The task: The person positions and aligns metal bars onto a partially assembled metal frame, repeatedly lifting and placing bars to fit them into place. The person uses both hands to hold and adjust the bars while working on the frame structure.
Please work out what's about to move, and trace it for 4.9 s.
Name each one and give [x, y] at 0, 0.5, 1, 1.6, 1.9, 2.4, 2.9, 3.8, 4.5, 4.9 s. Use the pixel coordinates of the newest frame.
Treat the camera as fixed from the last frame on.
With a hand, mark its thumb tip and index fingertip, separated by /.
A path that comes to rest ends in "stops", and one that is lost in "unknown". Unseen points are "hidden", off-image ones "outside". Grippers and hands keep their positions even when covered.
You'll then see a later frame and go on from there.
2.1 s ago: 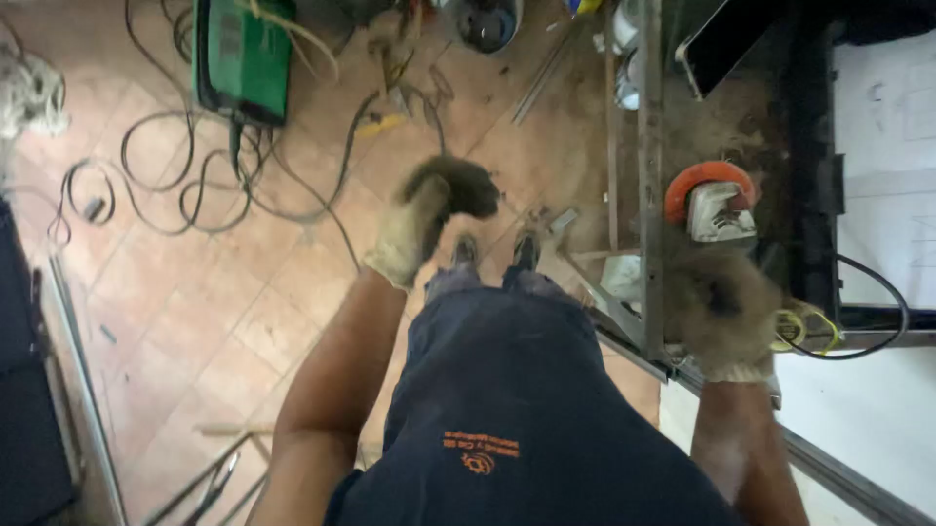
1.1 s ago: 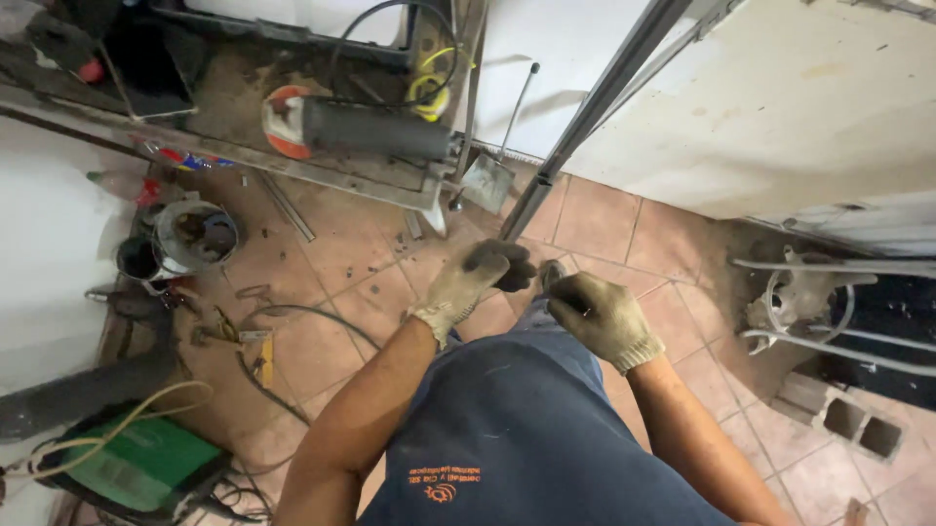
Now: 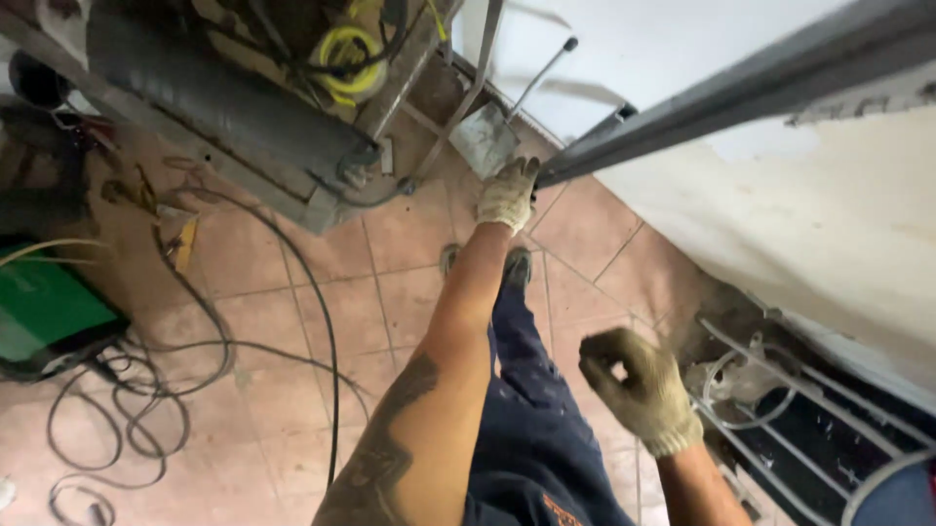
square steel tube with mitred ends: hidden [510, 226] [405, 477] outside outside outside outside outside outside hidden
square steel tube with mitred ends: hidden [513, 234] [414, 483] outside outside outside outside outside outside outside
left hand: [532, 206]/[535, 166] [521, 245]/[505, 223] outside outside outside outside outside outside outside outside
right hand: [587, 360]/[587, 351] [601, 360]/[600, 347] [480, 416]/[471, 360] outside outside outside outside outside outside outside

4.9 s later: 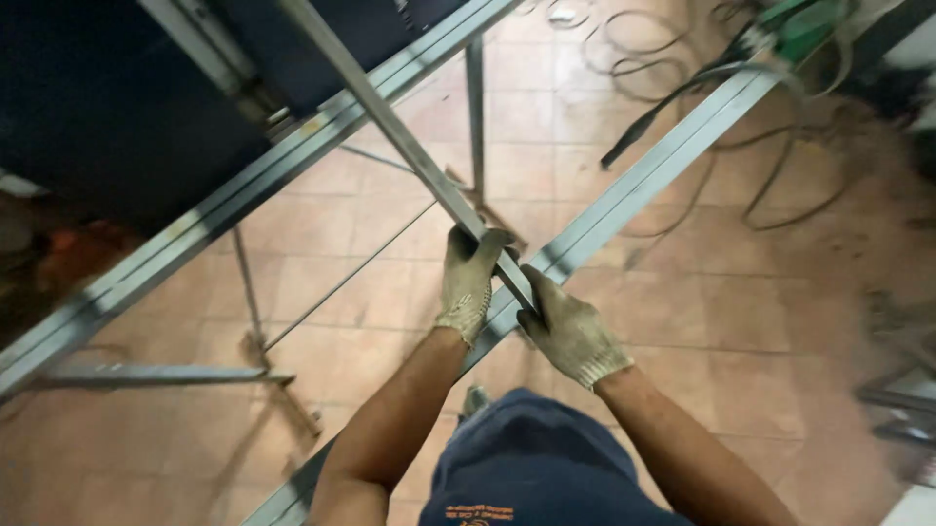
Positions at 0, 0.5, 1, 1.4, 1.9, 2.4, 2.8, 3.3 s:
square steel tube with mitred ends: [409, 153] [591, 85] [610, 40] [629, 50] stops
left hand: [510, 232]/[496, 226] [659, 126]/[641, 133] [701, 100]/[669, 104] [707, 159]/[691, 150] [741, 208]/[701, 198] [817, 225]/[806, 222] outside outside
right hand: [519, 314]/[527, 269] [669, 195]/[672, 168] [691, 111]/[692, 106] [757, 90]/[760, 70] [907, 199]/[812, 151] [889, 215]/[857, 195] outside outside

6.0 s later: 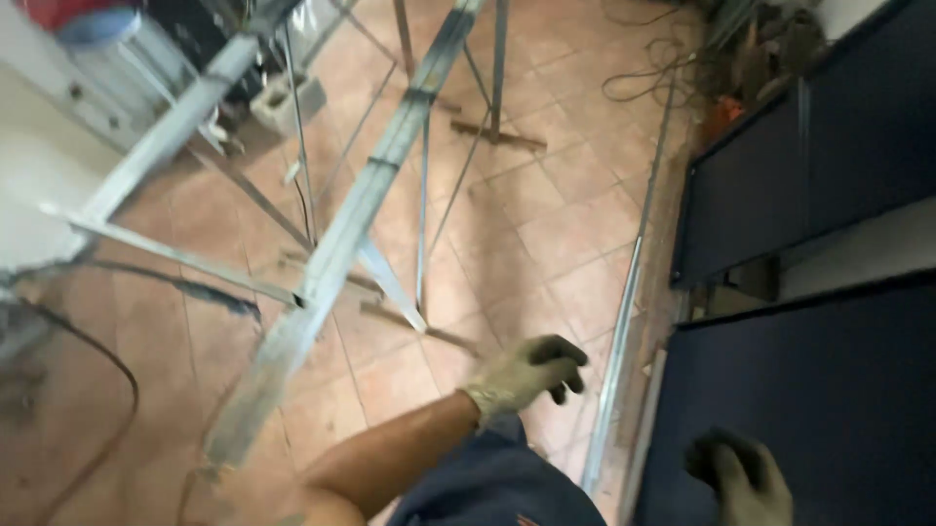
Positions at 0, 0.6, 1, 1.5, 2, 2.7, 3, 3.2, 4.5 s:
steel sawhorse with long double beam: [424, 88] [424, 88] [424, 88] [447, 106] [443, 116] [462, 112] [460, 102] [456, 116] [461, 102]
left hand: [575, 365]/[584, 365] [553, 105]/[562, 107] [460, 102]/[459, 100] [450, 124]/[405, 106] [416, 129]/[394, 120] [423, 138]/[415, 120] [432, 124]/[415, 101] [434, 147]/[411, 126] [519, 8]/outside
right hand: [720, 431]/[719, 419] [649, 129]/[642, 126] [531, 40]/[528, 36] [486, 50]/[447, 19] [463, 38]/[445, 38] [479, 36]/[458, 34] [478, 28]/[456, 24] [477, 35]/[456, 33] outside

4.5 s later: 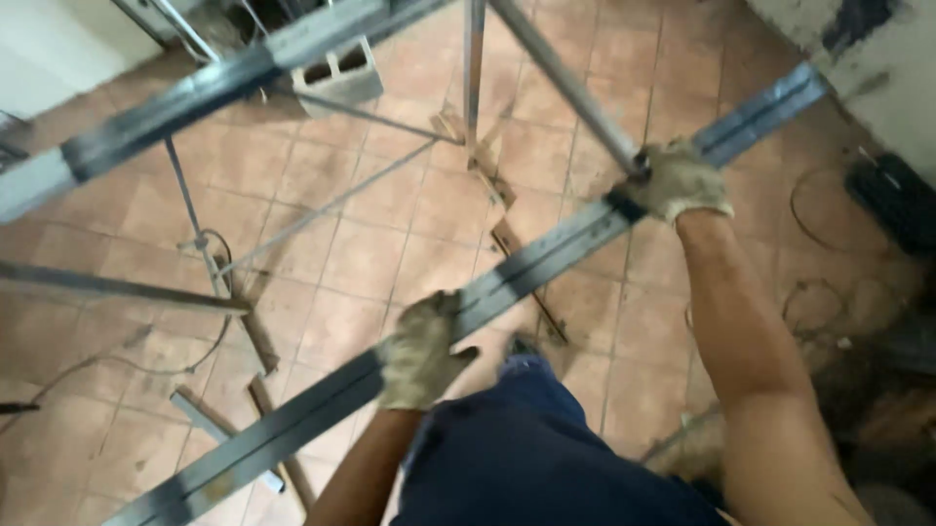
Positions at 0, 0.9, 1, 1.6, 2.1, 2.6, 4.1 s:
square steel tube with mitred ends: [560, 76] [615, 84] [618, 86] [592, 70] [573, 56] [563, 51] [564, 45]
steel sawhorse with long double beam: [300, 419] [343, 409] [340, 408] [331, 409] [333, 413] [335, 413] [325, 403]
left hand: [477, 351]/[459, 291] [564, 305]/[553, 247] [552, 316]/[542, 248] [533, 305]/[534, 263] [545, 299]/[541, 270] [547, 282]/[540, 260] [600, 283]/[582, 226]
right hand: [617, 190]/[640, 162] [630, 180]/[640, 162] [631, 182]/[643, 166] [626, 173]/[631, 153] [633, 167]/[643, 158] [633, 162]/[642, 160] [623, 160]/[633, 158]

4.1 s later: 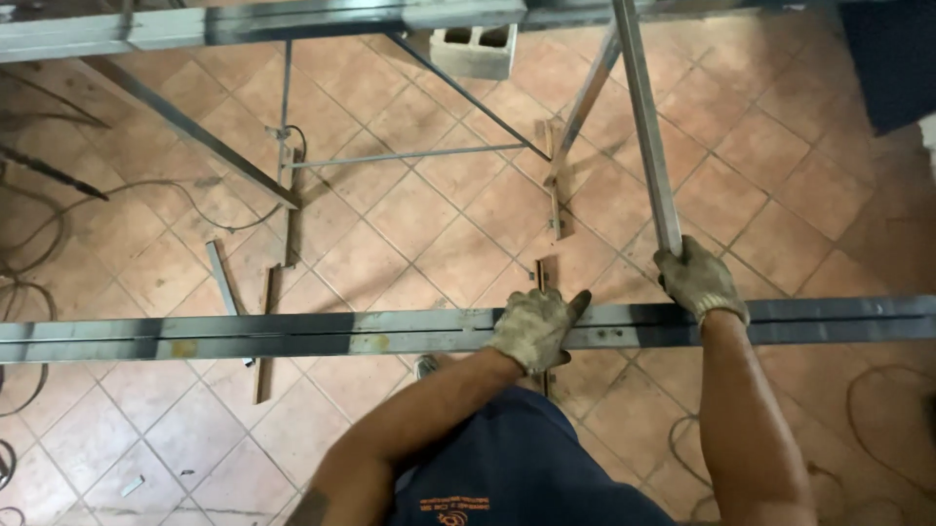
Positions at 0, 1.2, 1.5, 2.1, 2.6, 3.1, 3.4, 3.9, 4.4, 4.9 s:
square steel tube with mitred ends: [646, 124] [650, 127] [658, 160] [656, 156] [653, 181] [647, 141] [650, 130] [642, 135] [656, 172] [656, 172]
left hand: [571, 355]/[583, 296] [576, 342]/[585, 281] [574, 343]/[582, 283] [578, 340]/[592, 284] [546, 341]/[568, 293] [550, 335]/[572, 289] [551, 336]/[571, 290] [549, 338]/[570, 291] [548, 332]/[569, 285] [479, 335]/[469, 302]
right hand: [653, 256]/[668, 259] [655, 247]/[669, 248] [655, 248]/[673, 239] [667, 262]/[690, 261] [691, 240]/[717, 230] [662, 262]/[695, 246] [667, 256]/[684, 264] [647, 258]/[667, 268] [679, 247]/[696, 250] [540, 301]/[538, 287]

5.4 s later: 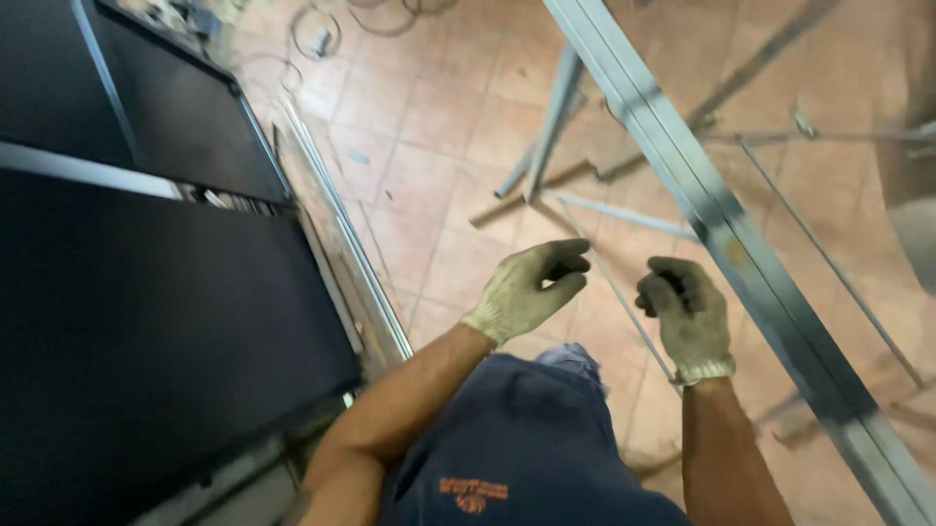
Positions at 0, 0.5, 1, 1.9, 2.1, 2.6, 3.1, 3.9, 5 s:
square steel tube with mitred ends: [526, 164] [526, 164] [526, 164] [526, 164] [526, 164] [526, 164] [534, 161] outside outside
left hand: [585, 274]/[589, 241] outside outside outside outside [580, 30]/[593, 39] [567, 104]/[566, 103] outside outside
right hand: [654, 276]/[655, 261] [456, 35]/[460, 25] outside outside outside [574, 38]/[574, 44] [579, 63]/[585, 73] outside outside

